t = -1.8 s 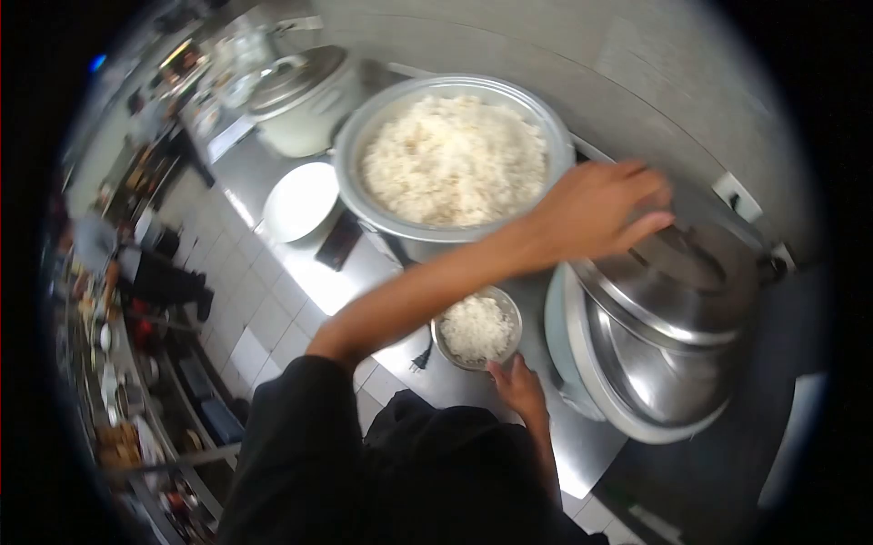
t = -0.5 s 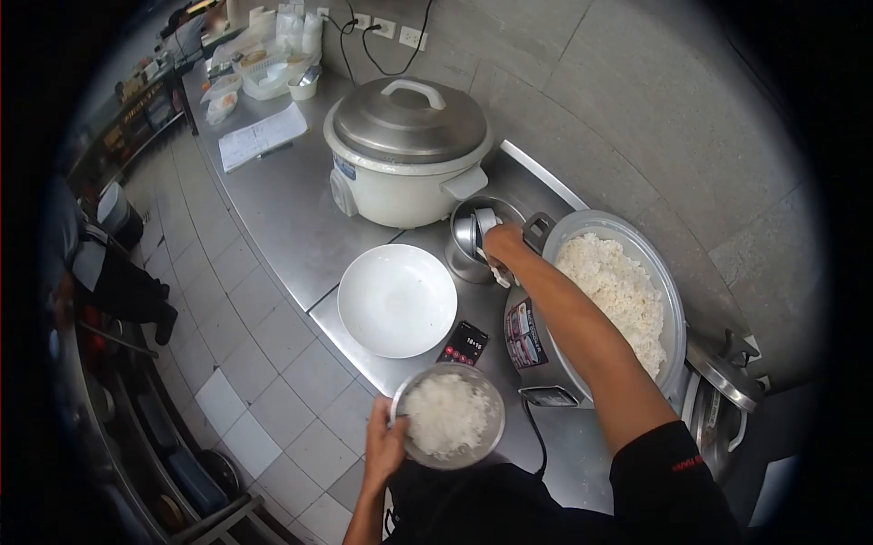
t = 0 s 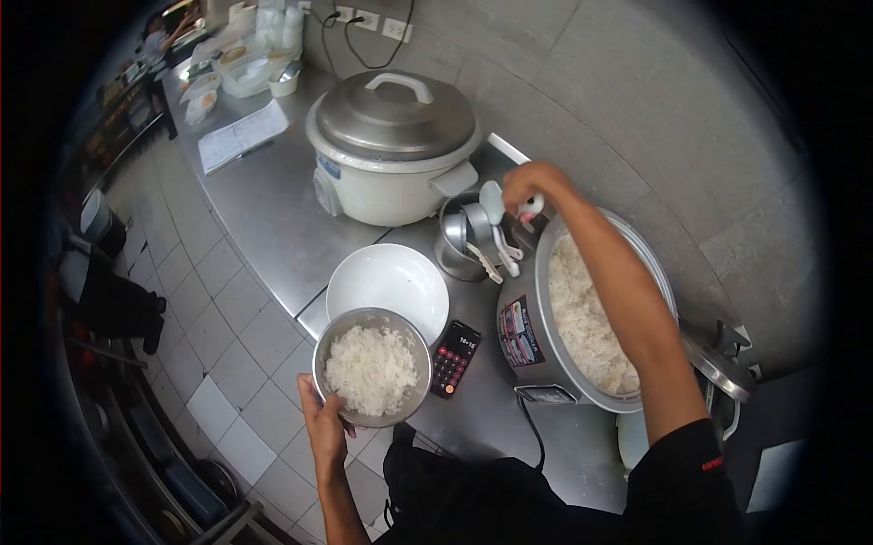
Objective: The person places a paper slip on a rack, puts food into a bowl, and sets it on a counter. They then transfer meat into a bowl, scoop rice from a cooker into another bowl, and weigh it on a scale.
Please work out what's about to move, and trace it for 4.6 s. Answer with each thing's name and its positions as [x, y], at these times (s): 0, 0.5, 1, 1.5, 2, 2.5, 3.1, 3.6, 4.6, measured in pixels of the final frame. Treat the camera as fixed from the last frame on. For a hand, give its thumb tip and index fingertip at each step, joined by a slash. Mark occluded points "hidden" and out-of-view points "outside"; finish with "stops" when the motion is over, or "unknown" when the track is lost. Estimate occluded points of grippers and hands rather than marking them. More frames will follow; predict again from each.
small steel bowl of rice: [372, 367] [611, 226] [646, 244] [629, 247] [631, 285] [619, 283] [621, 287] [629, 295] [631, 289]
white plastic rice paddle: [506, 203] [688, 308] [660, 343] [621, 259] [644, 300] [679, 283] [641, 300] [653, 311] [642, 282]
left hand: [339, 398]/[328, 384] [576, 219]/[582, 196] [632, 264]/[648, 246] [618, 251]/[621, 233] [616, 276]/[614, 259] [597, 269]/[599, 252] [603, 275]/[603, 258] [613, 287]/[609, 268] [608, 293]/[605, 273]
right hand: [517, 214]/[518, 216] [696, 341]/[699, 330] [660, 350]/[655, 347] [615, 307]/[630, 282] [659, 353]/[669, 317] [690, 332]/[697, 306] [659, 344]/[666, 314] [673, 338]/[677, 310] [661, 334]/[670, 297]

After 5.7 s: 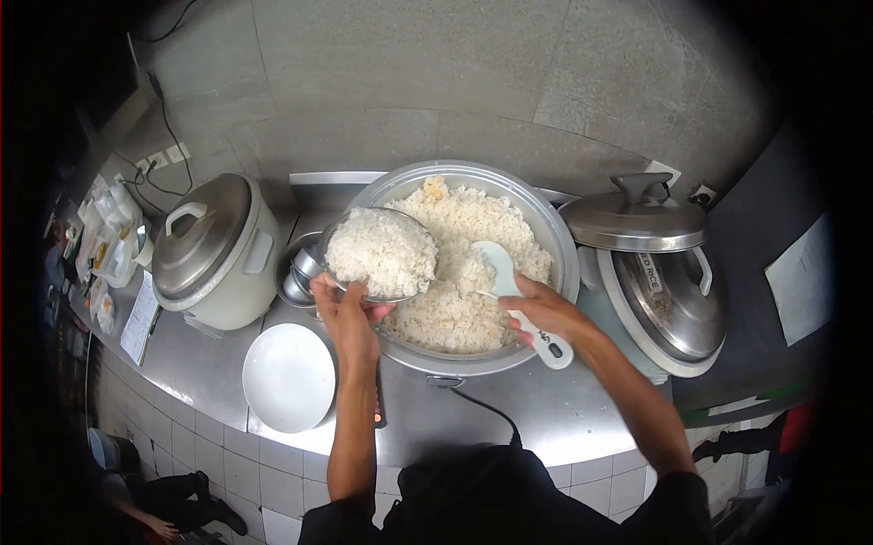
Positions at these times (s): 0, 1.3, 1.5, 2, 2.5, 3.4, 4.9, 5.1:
small steel bowl of rice: [379, 255] [430, 257] [441, 277] [436, 289] [647, 462] outside hidden hidden
white plastic rice paddle: [514, 296] [460, 242] [474, 263] [538, 306] [606, 354] hidden hidden hidden
left hand: [360, 284]/[342, 272] [389, 280]/[379, 261] [393, 297]/[384, 277] [384, 314]/[378, 295] [571, 429]/[580, 406] outside outside outside
right hand: [506, 305]/[504, 290] [517, 302]/[491, 234] [532, 297]/[492, 240] [490, 328]/[512, 241] [642, 511]/[699, 470] outside unknown

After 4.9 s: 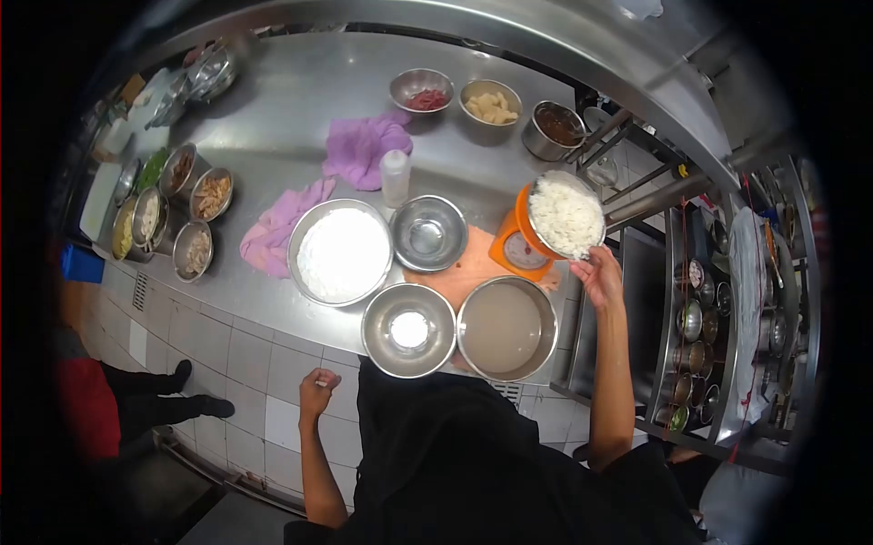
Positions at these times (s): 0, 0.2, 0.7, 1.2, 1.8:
small steel bowl of rice: [566, 215] [568, 215] [569, 216] [578, 216] [216, 107]
left hand: [337, 378]/[332, 379] [323, 372]/[325, 373] [274, 373]/[279, 370] [265, 388]/[270, 389] [196, 380]/[199, 378]
right hand: [593, 247]/[590, 240] [594, 251]/[585, 248] [587, 263]/[582, 262] [578, 248]/[574, 240] [220, 145]/[222, 141]

